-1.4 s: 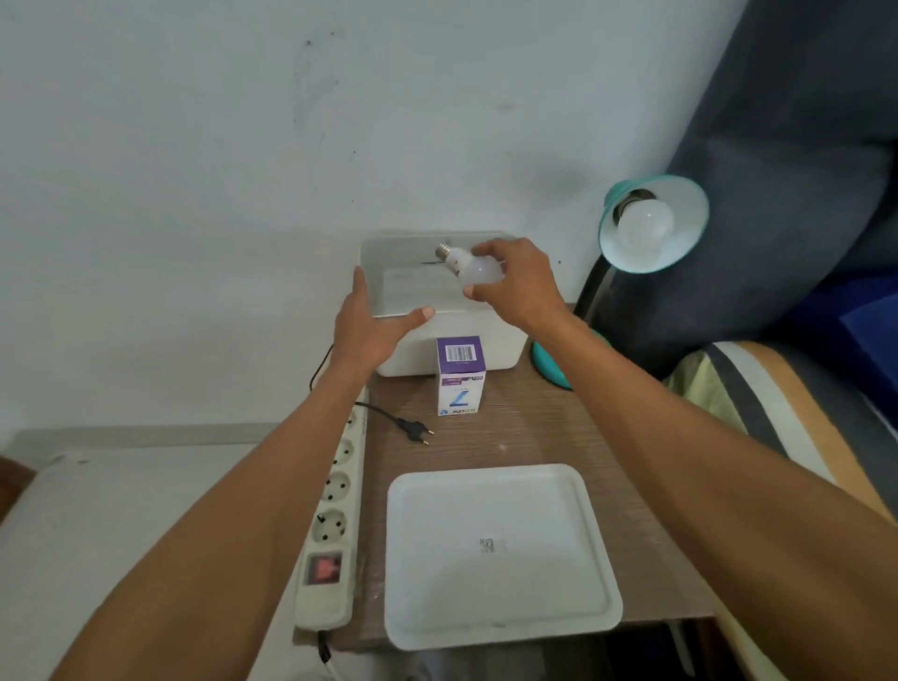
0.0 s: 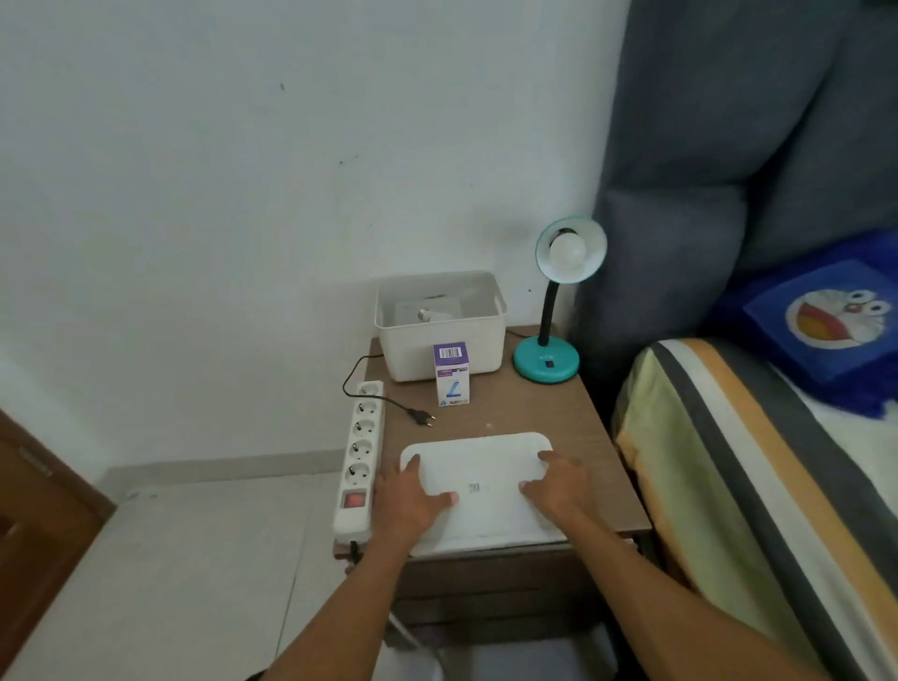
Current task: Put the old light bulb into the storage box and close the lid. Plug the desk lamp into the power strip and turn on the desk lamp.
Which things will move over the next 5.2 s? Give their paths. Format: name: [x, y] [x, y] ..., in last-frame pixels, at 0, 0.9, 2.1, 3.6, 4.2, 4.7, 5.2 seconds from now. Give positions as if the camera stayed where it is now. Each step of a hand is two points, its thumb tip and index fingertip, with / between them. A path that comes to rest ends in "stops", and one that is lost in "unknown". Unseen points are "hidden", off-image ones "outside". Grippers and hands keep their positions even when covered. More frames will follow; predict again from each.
white plastic storage box lid: [480, 490] [441, 299] stops
black lamp plug with cord: [421, 417] [421, 417] [421, 417] [366, 405] stops
left hand: [460, 490]/[414, 458] [427, 317]/[379, 300] [387, 361]/[362, 346] [392, 458]/[351, 408] [392, 456]/[352, 404] [511, 489]/[484, 406] [553, 431]/[526, 352]
right hand: [520, 479]/[542, 452] [483, 301]/[512, 275] [413, 337]/[413, 339] [361, 405]/[362, 403] [369, 411]/[372, 394] [527, 425]/[543, 396] [557, 389]/[567, 356]

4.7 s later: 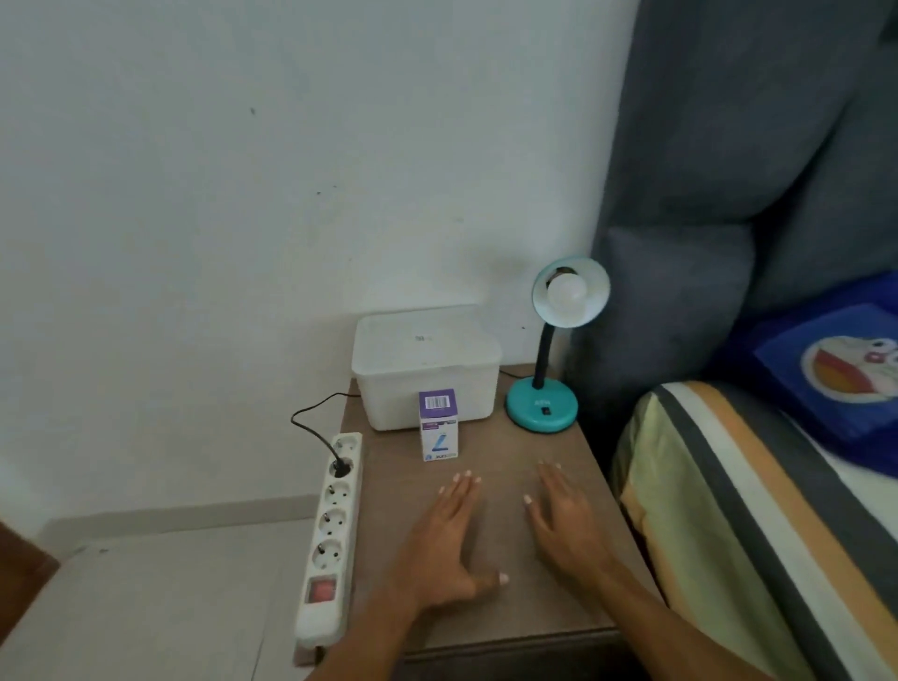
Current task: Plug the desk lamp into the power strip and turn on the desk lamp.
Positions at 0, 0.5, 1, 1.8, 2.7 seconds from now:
left hand: [512, 574]/[480, 470] [557, 495]/[524, 401] [562, 488]/[534, 405] stops
right hand: [528, 492]/[545, 456] [558, 443]/[569, 405] [549, 439]/[553, 405] stops

